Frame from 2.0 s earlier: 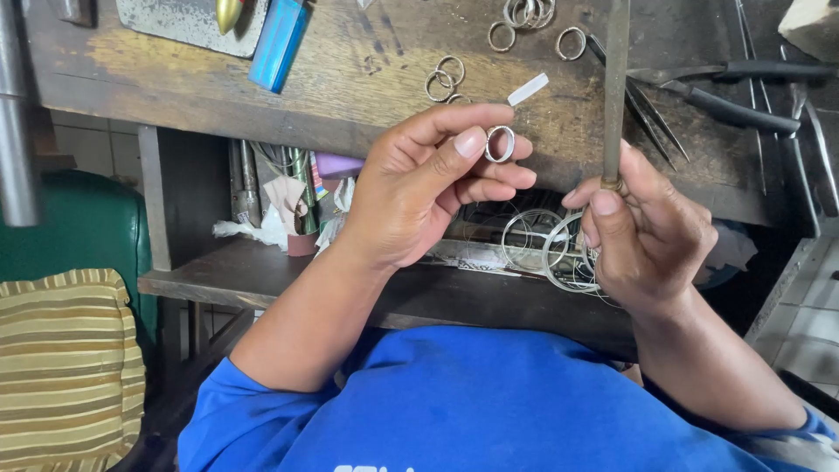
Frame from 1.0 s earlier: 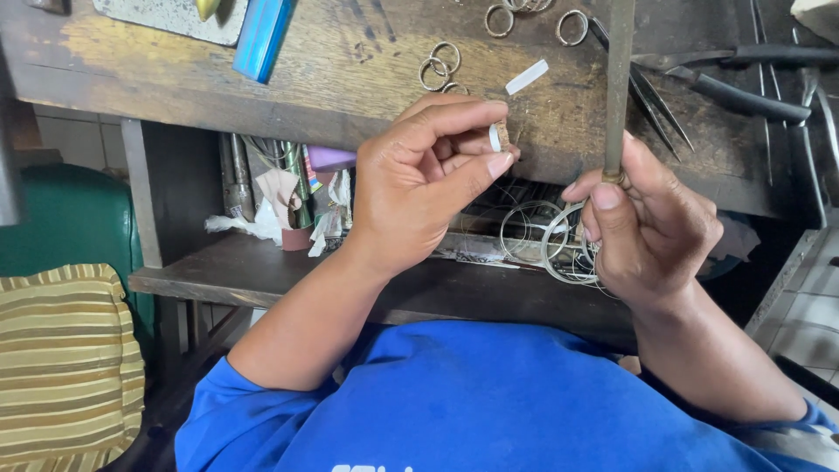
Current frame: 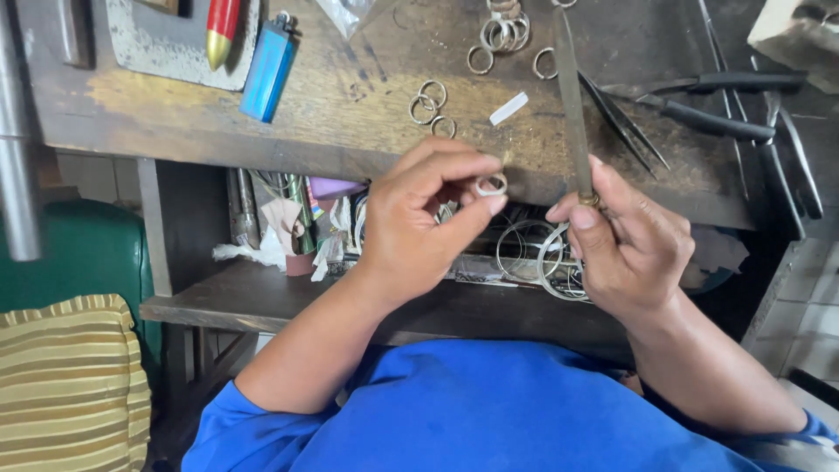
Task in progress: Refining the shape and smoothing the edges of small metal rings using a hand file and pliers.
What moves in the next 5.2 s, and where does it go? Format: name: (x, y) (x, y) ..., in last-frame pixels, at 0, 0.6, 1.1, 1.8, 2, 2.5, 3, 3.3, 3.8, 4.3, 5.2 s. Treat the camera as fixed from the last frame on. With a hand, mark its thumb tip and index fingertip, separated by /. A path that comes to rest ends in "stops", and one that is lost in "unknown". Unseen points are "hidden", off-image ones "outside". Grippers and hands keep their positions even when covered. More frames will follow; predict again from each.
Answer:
metal hand file with amber handle: (577, 138) (519, 171) (470, 198) (496, 173) (504, 217) (479, 212) (471, 209) (454, 190) (446, 160) (435, 187) (587, 122)
small silver ring: (492, 185) (509, 244) (480, 242) (434, 197) (435, 194) (433, 195) (432, 193) (433, 194) (438, 196) (468, 238) (407, 160)
left hand: (502, 197)/(499, 165) (497, 265)/(494, 235) (474, 244)/(484, 252) (423, 203)/(434, 202) (426, 201)/(436, 200) (425, 198)/(433, 203) (424, 196)/(432, 201) (425, 197)/(433, 202) (426, 200)/(436, 203) (455, 233)/(461, 249) (410, 163)/(405, 149)
right hand: (578, 209)/(599, 169) (516, 236)/(539, 186) (481, 252)/(490, 201) (532, 228)/(525, 189) (541, 257)/(530, 228) (517, 247)/(507, 223) (525, 244)/(502, 222) (508, 228)/(489, 207) (502, 214)/(495, 188) (472, 245)/(473, 205) (581, 183)/(608, 144)

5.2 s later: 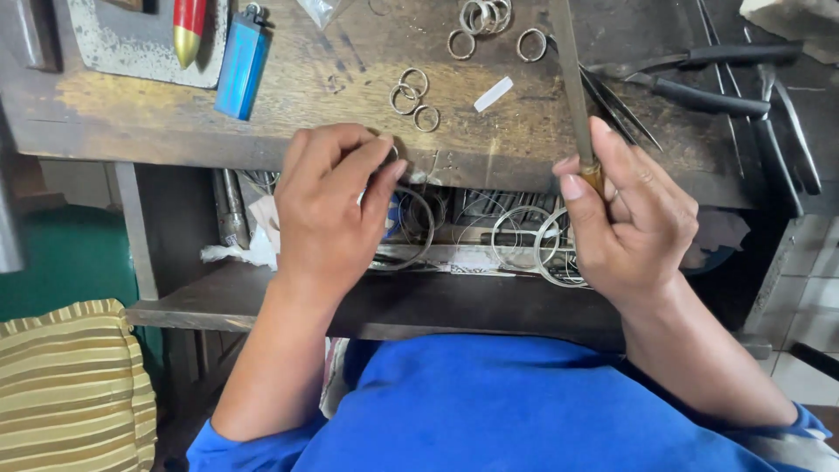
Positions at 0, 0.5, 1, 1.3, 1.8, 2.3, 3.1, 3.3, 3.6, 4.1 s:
metal hand file with amber handle: (578, 105) (592, 102) (593, 99) (535, 152) (535, 149) (571, 124) (588, 116) (582, 118) (586, 109) (586, 108)
small silver ring: (391, 153) (376, 148) (468, 182) (489, 200) (507, 214) (470, 207) (338, 158) (356, 155) (434, 169) (494, 180)
left hand: (395, 156)/(388, 142) (382, 161)/(364, 123) (449, 186)/(469, 159) (471, 198)/(488, 182) (486, 210)/(500, 211) (470, 227)/(468, 217) (349, 174)/(346, 169) (362, 155)/(363, 166) (434, 194)/(424, 179) (491, 201)/(490, 145)
right hand: (573, 169)/(600, 128) (577, 165)/(612, 127) (578, 163)/(607, 121) (514, 222)/(561, 174) (520, 210)/(553, 165) (555, 188)/(588, 146) (571, 174)/(598, 133) (565, 176)/(595, 140) (569, 175)/(599, 131) (570, 178)/(602, 131)

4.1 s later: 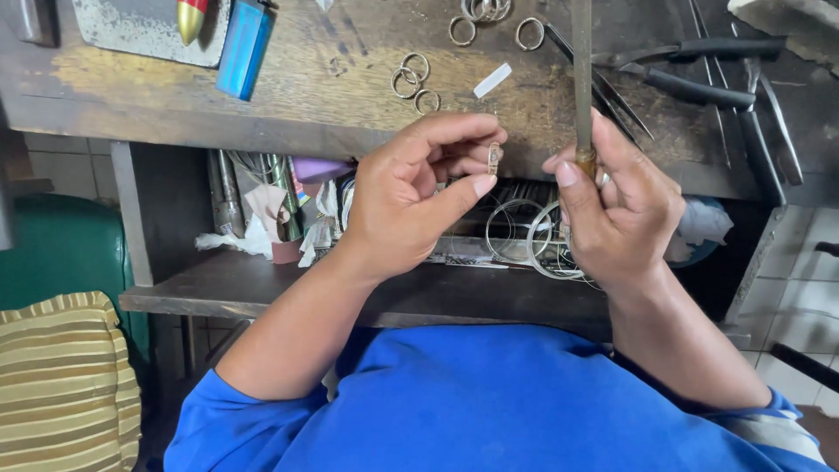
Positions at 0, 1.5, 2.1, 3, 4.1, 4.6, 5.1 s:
metal hand file with amber handle: (583, 92) (582, 102) (597, 93) (606, 93) (629, 79) (625, 85) (629, 78)
small silver ring: (494, 159) (498, 163) (497, 154) (392, 93) (428, 79) stops
left hand: (491, 179)/(491, 123) (493, 180)/(500, 135) (481, 162)/(502, 121) (392, 96)/(384, 62) unknown
right hand: (566, 162)/(598, 114) (564, 162)/(598, 122) (577, 155)/(592, 114) (578, 166)/(610, 127) (602, 153)/(619, 96) (603, 158)/(624, 99) (602, 150)/(621, 90)

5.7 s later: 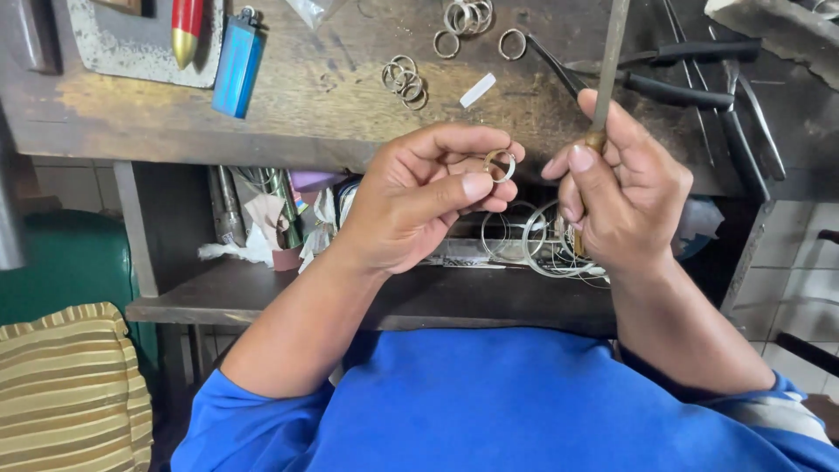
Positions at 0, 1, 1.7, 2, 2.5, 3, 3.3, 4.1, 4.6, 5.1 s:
metal hand file with amber handle: (607, 81) (583, 109) (581, 111) (580, 108) (566, 122) (561, 128) (553, 126) (557, 118) (573, 109) (471, 155)
small tarnished silver ring: (499, 165) (503, 177) (504, 179) (511, 184) (509, 192) (528, 196) (524, 190) (528, 188) (531, 180) (467, 210)
left hand: (486, 185)/(503, 143) (504, 193)/(504, 153) (508, 190)/(503, 175) (502, 191)/(502, 178) (504, 185)/(500, 192) (511, 184)/(516, 209) (511, 187)/(517, 208) (517, 186)/(527, 210) (520, 194)/(530, 184) (459, 219)/(468, 216)
right hand: (578, 148)/(590, 96) (563, 164)/(576, 115) (560, 164)/(576, 117) (559, 164)/(576, 120) (525, 201)/(560, 137) (524, 207)/(558, 145) (521, 205)/(552, 144) (527, 198)/(551, 139) (543, 192)/(564, 122) (480, 214)/(494, 168)

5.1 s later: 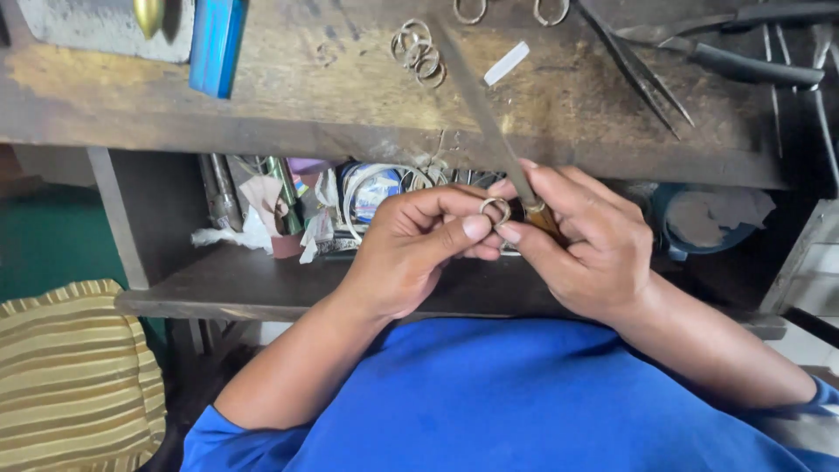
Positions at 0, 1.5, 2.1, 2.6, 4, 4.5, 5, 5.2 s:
metal hand file with amber handle: (501, 147) (506, 185) (504, 199) (512, 194) (486, 204) (487, 208) (478, 196) (445, 144)
small tarnished silver ring: (494, 212) (435, 175) (432, 171) (433, 172) (435, 168) (435, 171) (435, 170) (438, 181)
left hand: (485, 224)/(495, 220) (424, 183)/(434, 184) (423, 179)/(434, 180) (423, 179)/(434, 179) (422, 177)/(431, 181) (422, 177)/(430, 182) (422, 178)/(431, 182) (425, 186)/(437, 186)
right hand: (508, 216)/(528, 163) (551, 239)/(544, 194) (554, 234)/(541, 210) (560, 227)/(545, 203) (533, 236)/(514, 212) (535, 238)/(514, 214) (532, 233)/(512, 208) (507, 195)/(488, 165)

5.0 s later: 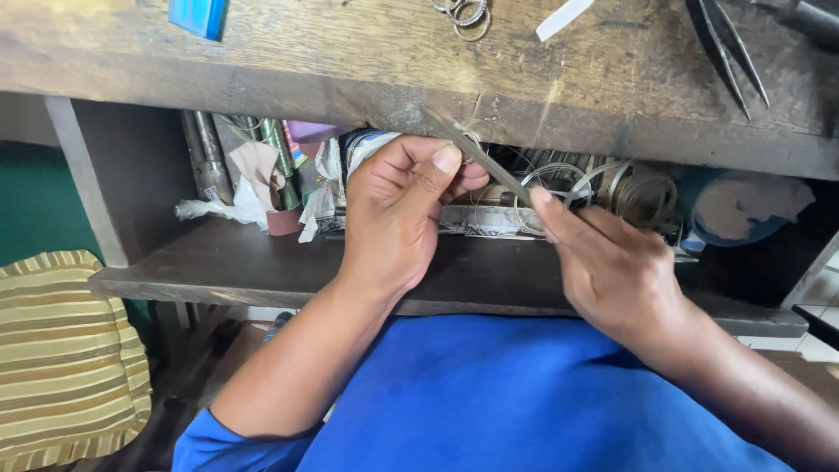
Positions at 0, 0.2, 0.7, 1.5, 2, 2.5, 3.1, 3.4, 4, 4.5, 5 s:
metal hand file with amber handle: (506, 178) (481, 117) (464, 133) (552, 182) (486, 153) (499, 163) (472, 139) (510, 182) (483, 133) (473, 139) (516, 127)
small tarnished silver ring: (467, 147) (471, 160) (501, 202) (462, 154) (464, 152) (461, 152) (462, 151) (462, 152) (469, 147) (511, 215) (513, 211)
left hand: (452, 155)/(460, 160) (455, 165)/(468, 166) (476, 207)/(498, 203) (450, 166)/(459, 162) (453, 159)/(461, 163) (453, 158)/(461, 163) (450, 156)/(458, 161) (449, 157)/(457, 164) (457, 158)/(466, 161) (493, 214)/(516, 215) (492, 223)/(506, 223)
right hand: (563, 221)/(546, 193) (546, 179)/(533, 143) (511, 203)/(515, 155) (600, 227)/(587, 190) (547, 198)/(535, 170) (556, 205)/(544, 178) (538, 189)/(523, 161) (564, 219)/(547, 194) (551, 191)/(534, 158) (512, 224)/(537, 178) (525, 217)/(548, 137)

